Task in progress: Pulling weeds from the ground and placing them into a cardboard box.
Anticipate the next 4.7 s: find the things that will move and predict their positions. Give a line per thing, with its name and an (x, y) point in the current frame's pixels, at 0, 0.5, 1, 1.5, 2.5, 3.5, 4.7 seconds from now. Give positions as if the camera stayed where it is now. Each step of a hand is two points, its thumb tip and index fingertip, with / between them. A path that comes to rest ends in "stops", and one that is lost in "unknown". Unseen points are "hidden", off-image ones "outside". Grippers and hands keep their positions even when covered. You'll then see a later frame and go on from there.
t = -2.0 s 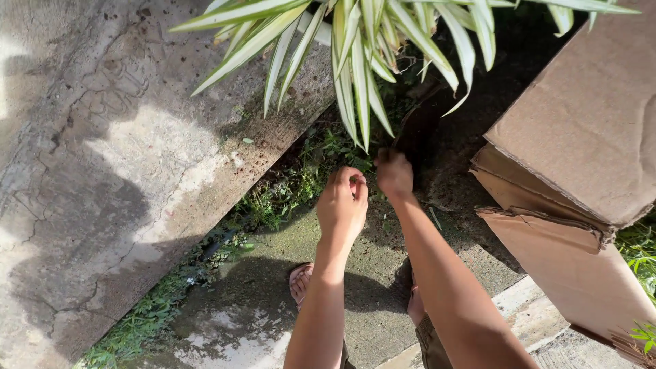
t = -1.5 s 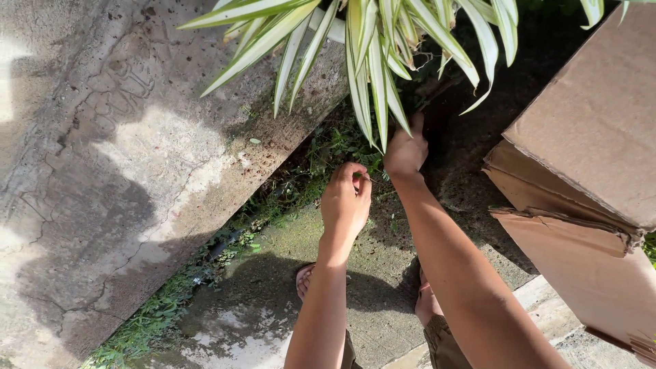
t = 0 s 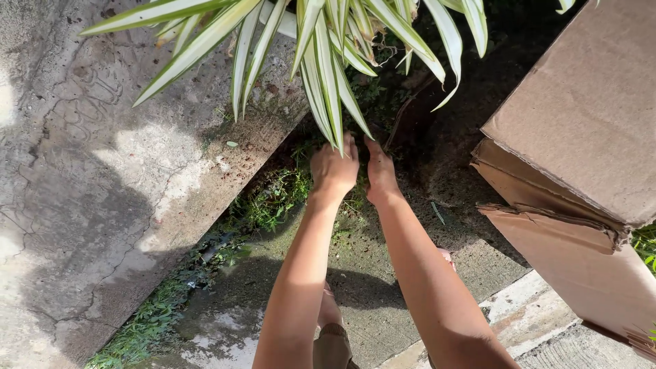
left hand: (350, 144)/(345, 136) (346, 178)/(347, 169) (339, 157)/(329, 151) (338, 160)/(333, 154) (356, 119)/(361, 118) (345, 55)/(350, 49) (379, 174)/(387, 164)
right hand: (373, 140)/(366, 136) (346, 144)/(346, 151) (339, 121)/(356, 112) (357, 121)/(363, 118) (364, 96)/(360, 98) (367, 49)/(369, 43) (401, 134)/(383, 140)

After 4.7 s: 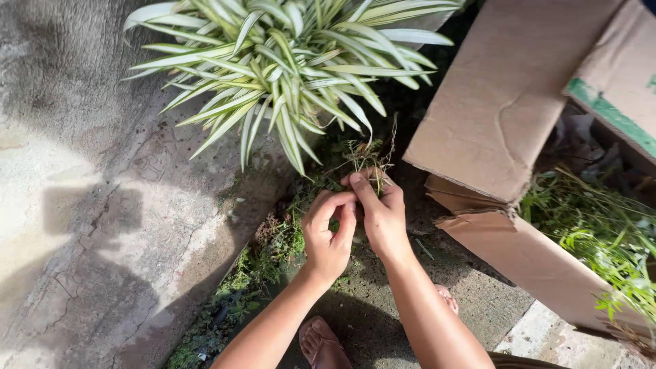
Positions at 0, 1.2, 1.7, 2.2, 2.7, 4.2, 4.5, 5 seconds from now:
leafy weed bunch with soil: hidden hidden (330, 184) (349, 209) (336, 226) (313, 227) (310, 218) (352, 205)
left hand: (352, 203)/(355, 196) (297, 236)/(292, 223) (311, 205)/(290, 185) (322, 225)/(327, 221) (339, 253)/(339, 247) (312, 248)/(313, 244) (295, 248)/(291, 245) (302, 236)/(304, 228)
right hand: (360, 176)/(351, 182) (336, 183)/(339, 173) (325, 188)/(324, 179) (345, 203)/(341, 201) (336, 229)/(333, 231) (317, 246)/(313, 236) (313, 223)/(312, 217) (355, 202)/(359, 193)

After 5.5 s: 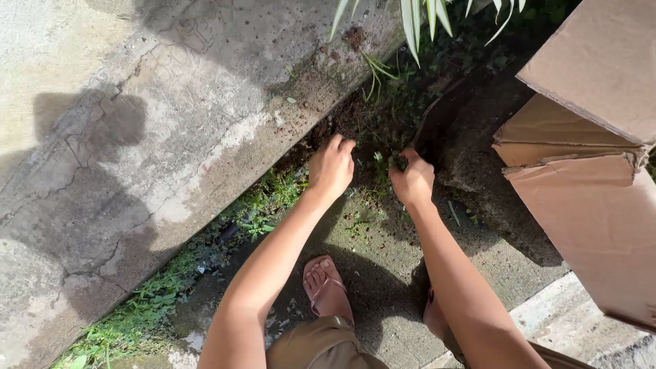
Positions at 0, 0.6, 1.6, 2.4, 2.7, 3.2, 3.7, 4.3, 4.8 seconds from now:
leafy weed bunch with soil: (393, 162) (390, 157) (388, 177) (404, 128) (388, 150) (387, 154) (393, 160) (385, 153) (395, 164)
long-bladed grass weed with root ball: (371, 64) (371, 64) (371, 64) (371, 64) (371, 64) (371, 64) (386, 77) (355, 169) (365, 170)
left hand: (342, 157)/(349, 143) (340, 146)/(344, 143) (364, 137)/(363, 131) (342, 159)/(345, 156) (333, 154)/(333, 131) (341, 149)/(348, 135) (378, 92)/(379, 87) (333, 170)/(337, 175) (348, 161)/(354, 163)
right hand: (393, 164)/(402, 151) (389, 166)/(399, 155) (396, 176)/(400, 174) (414, 133)/(421, 132) (392, 158)/(402, 149) (388, 157)/(402, 144) (397, 164)/(407, 155) (381, 159)/(393, 153) (401, 159)/(409, 151)

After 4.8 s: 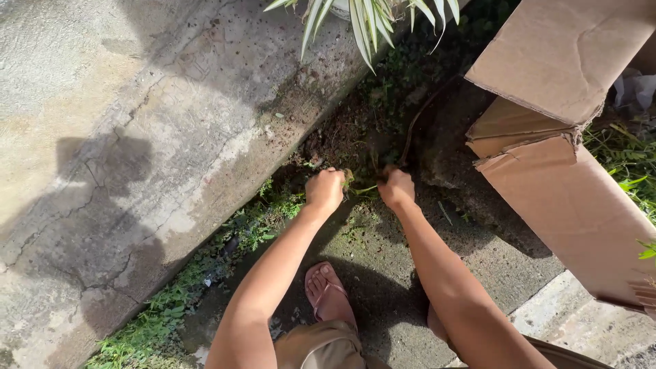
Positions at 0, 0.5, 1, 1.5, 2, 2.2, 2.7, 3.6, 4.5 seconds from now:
leafy weed bunch with soil: (377, 176) (370, 182) (376, 169) (441, 207) (441, 226) (431, 222) (491, 229) hidden hidden
long-bladed grass weed with root ball: (352, 184) (369, 186) (398, 170) hidden hidden hidden hidden hidden hidden
green leafy weed sprig: hidden hidden hidden (384, 189) (397, 191) (394, 172) (519, 215) hidden hidden
small weed scraps: hidden hidden hidden hidden hidden hidden hidden (394, 238) (371, 212)
left hand: (337, 178)/(342, 179) (363, 197)/(368, 192) (341, 177)/(343, 167) (362, 186)/(369, 169) (388, 185)/(388, 182) (386, 170)/(383, 166) (506, 232)/(523, 221) (449, 146)/(452, 137) (342, 243)/(350, 237)
right hand: (382, 171)/(388, 163) (375, 198)/(380, 183) (371, 174)/(375, 169) (438, 222)/(449, 216) (440, 238)/(448, 228) (430, 236)/(437, 226) (470, 224)/(487, 203) (429, 198)/(433, 192) (377, 218)/(376, 208)

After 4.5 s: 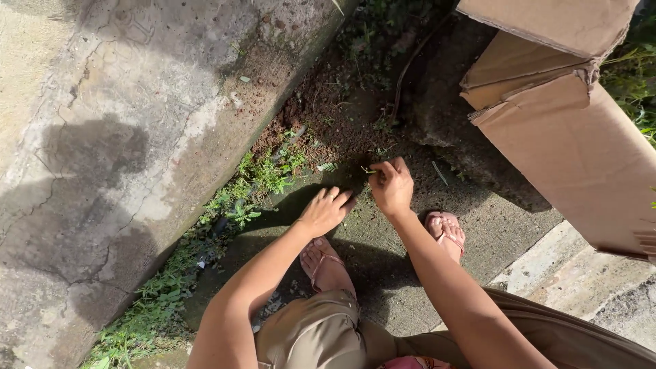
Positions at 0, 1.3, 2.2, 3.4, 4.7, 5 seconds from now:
left hand: (341, 207)/(349, 199) (543, 49)/(563, 29) (361, 53)/(368, 46) (340, 74)/(343, 63) (339, 93)/(338, 90) (338, 97)/(339, 93)
right hand: (376, 176)/(374, 166) outside (393, 57)/(380, 61) (362, 45)/(355, 60) (343, 48)/(357, 35) (354, 75)/(360, 72)

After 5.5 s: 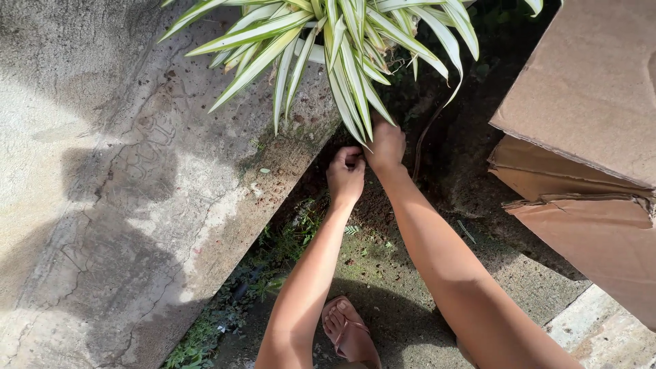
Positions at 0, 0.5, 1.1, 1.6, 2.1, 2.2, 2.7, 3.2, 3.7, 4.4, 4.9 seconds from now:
small green weed tuft: hidden (394, 169) (397, 124) (389, 140) (383, 144) (373, 171) (374, 145) (386, 186) outside hidden hidden
left hand: (361, 159)/(360, 154) (362, 161)/(364, 157) (368, 163)/(371, 158) (353, 160)/(355, 153) (357, 162)/(360, 156) (356, 160)/(358, 154) (352, 162)/(354, 154) (367, 186)/(369, 175) (569, 272)/(590, 252) outside (363, 173)/(353, 154)
right hand: (366, 134)/(374, 119) (389, 171)/(401, 172) (399, 132)/(401, 118) (387, 147)/(393, 136) (384, 149)/(388, 137) (373, 169)/(375, 158) (374, 150)/(376, 131) (402, 188)/(395, 177) outside outside (371, 108)/(405, 74)

